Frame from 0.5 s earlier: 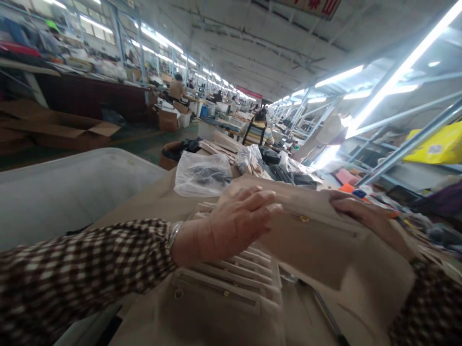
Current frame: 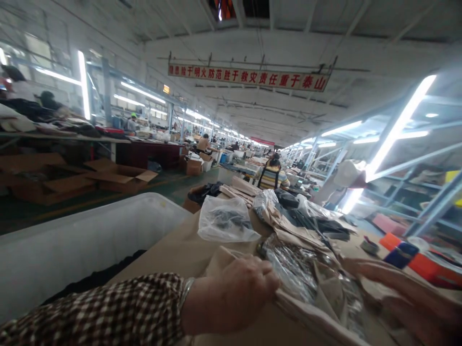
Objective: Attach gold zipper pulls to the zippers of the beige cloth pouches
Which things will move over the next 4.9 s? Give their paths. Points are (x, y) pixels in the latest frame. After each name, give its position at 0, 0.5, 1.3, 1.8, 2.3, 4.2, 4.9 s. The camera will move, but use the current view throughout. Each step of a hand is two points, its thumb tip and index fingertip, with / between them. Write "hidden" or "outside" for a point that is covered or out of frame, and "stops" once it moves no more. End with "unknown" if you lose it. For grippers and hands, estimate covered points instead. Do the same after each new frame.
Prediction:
beige zippered cloth pouch: (285, 315) outside outside outside outside stops
crumpled beige cloth piece: (332, 293) (332, 293) (332, 293) (332, 293) (329, 304) hidden hidden
clear plastic bag of beige zipper pulls: (300, 269) (300, 269) (300, 269) (300, 269) (300, 269) (313, 287) (319, 298)
left hand: (261, 303)/(267, 304) outside outside outside outside unknown

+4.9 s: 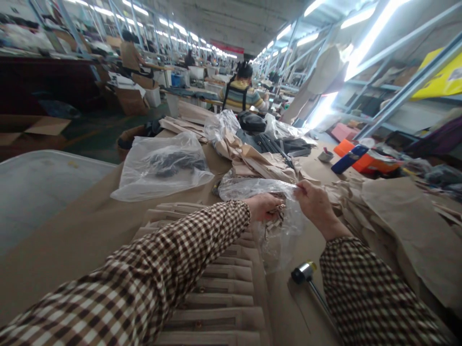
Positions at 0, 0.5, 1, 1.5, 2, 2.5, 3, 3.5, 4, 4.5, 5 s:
bunch of gold and beige zipper pulls: hidden (234, 212) (205, 195) (195, 208) (194, 204) (193, 201) (192, 198) (199, 192) (196, 212) (197, 215) (199, 216)
right hand: (296, 189)/(293, 189) (248, 206)/(248, 204) (220, 179)/(226, 179) (206, 201)/(212, 203) (216, 209)/(213, 212) (218, 210)/(213, 212) (199, 205)/(202, 203) (202, 190)/(206, 193) (203, 208)/(205, 204) (209, 217)/(207, 211) (219, 217)/(214, 220)

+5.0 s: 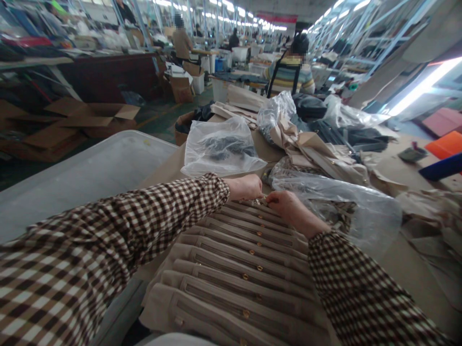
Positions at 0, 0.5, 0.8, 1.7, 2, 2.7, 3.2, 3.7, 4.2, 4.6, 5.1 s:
bunch of gold and beige zipper pulls: (254, 200) (249, 199) (248, 197) (250, 196) (247, 201) (247, 204) (248, 201) (247, 203) (245, 204) (244, 204) (243, 198)
left hand: (261, 198)/(258, 201) (255, 198)/(253, 200) (254, 194)/(251, 197) (260, 191)/(258, 192) (263, 199)/(261, 200) (259, 202)/(258, 204) (258, 203)/(256, 203) (251, 205)/(251, 206) (249, 204)/(249, 206) (249, 205)/(249, 205) (251, 195)/(249, 197)
right hand: (271, 205)/(265, 207) (270, 204)/(265, 206) (269, 201)/(266, 203) (263, 200)/(266, 199) (266, 202)/(269, 201) (261, 201)/(263, 203) (265, 204)/(264, 207) (267, 209)/(262, 211) (265, 210)/(262, 213) (266, 209)/(261, 212) (259, 205)/(258, 206)

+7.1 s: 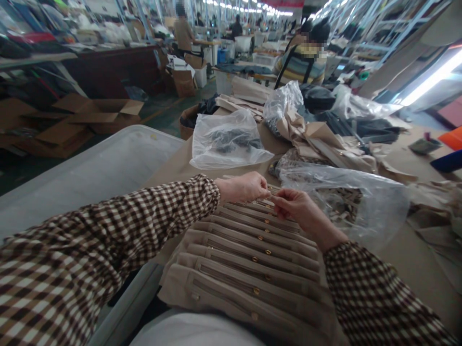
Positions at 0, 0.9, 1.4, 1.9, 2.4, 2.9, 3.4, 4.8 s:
bunch of gold and beige zipper pulls: (260, 201) (255, 200) (257, 194) (262, 194) (258, 208) (261, 209) (255, 206) (255, 217)
left hand: (269, 195)/(263, 198) (258, 197)/(256, 201) (274, 183)/(273, 189) (277, 180)/(277, 185) (276, 205)/(269, 206) (265, 208)/(263, 212) (262, 203)/(257, 207) (267, 220)/(258, 218)
right hand: (269, 198)/(274, 205) (274, 206)/(271, 209) (268, 193)/(270, 187) (281, 188)/(284, 190) (276, 205)/(272, 205) (279, 214)/(272, 217) (276, 211)/(273, 214) (274, 221)/(272, 227)

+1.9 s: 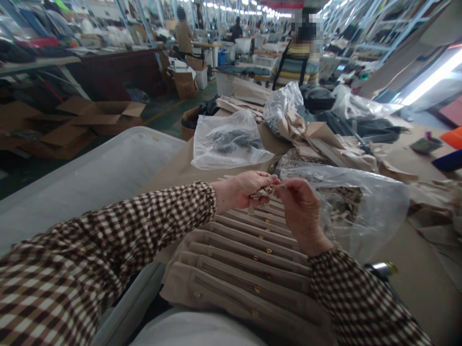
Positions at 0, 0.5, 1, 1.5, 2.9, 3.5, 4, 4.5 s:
bunch of gold and beige zipper pulls: (263, 193) (259, 207) (262, 209) (256, 205) (256, 216) (259, 217) (259, 217) (253, 209)
left hand: (278, 180)/(277, 185) (277, 204)/(269, 205) (266, 208)/(264, 211) (262, 203)/(258, 206) (268, 219)/(259, 217) (265, 219)/(260, 218) (265, 221)/(259, 218) (262, 209)/(258, 210)
right hand: (281, 188)/(284, 189) (276, 204)/(272, 205) (279, 213)/(273, 217) (276, 211)/(273, 213) (275, 220)/(272, 226) (272, 217)/(270, 224) (274, 221)/(270, 224) (273, 217)/(270, 220)

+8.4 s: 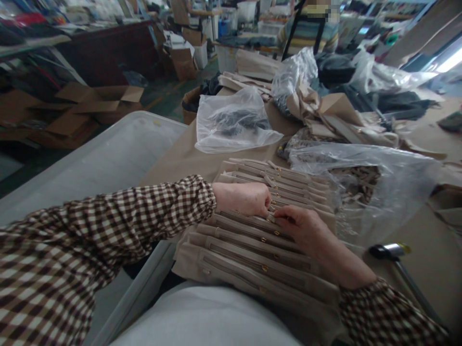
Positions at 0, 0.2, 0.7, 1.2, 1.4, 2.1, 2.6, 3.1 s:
bunch of gold and beige zipper pulls: (263, 214) (263, 213) (262, 213) (259, 213) (257, 210) (256, 219) (255, 228) (265, 229)
left hand: (266, 216)/(262, 217) (265, 215)/(260, 216) (263, 216)/(257, 216) (260, 213)/(256, 216) (255, 210)/(254, 212) unknown
right hand: (279, 219)/(274, 223) (279, 220)/(274, 224) (278, 221)/(275, 227) (277, 219)/(275, 225) (277, 217)/(275, 224) (263, 214)/(264, 220) (284, 227)/(281, 226) (285, 231)/(279, 234)

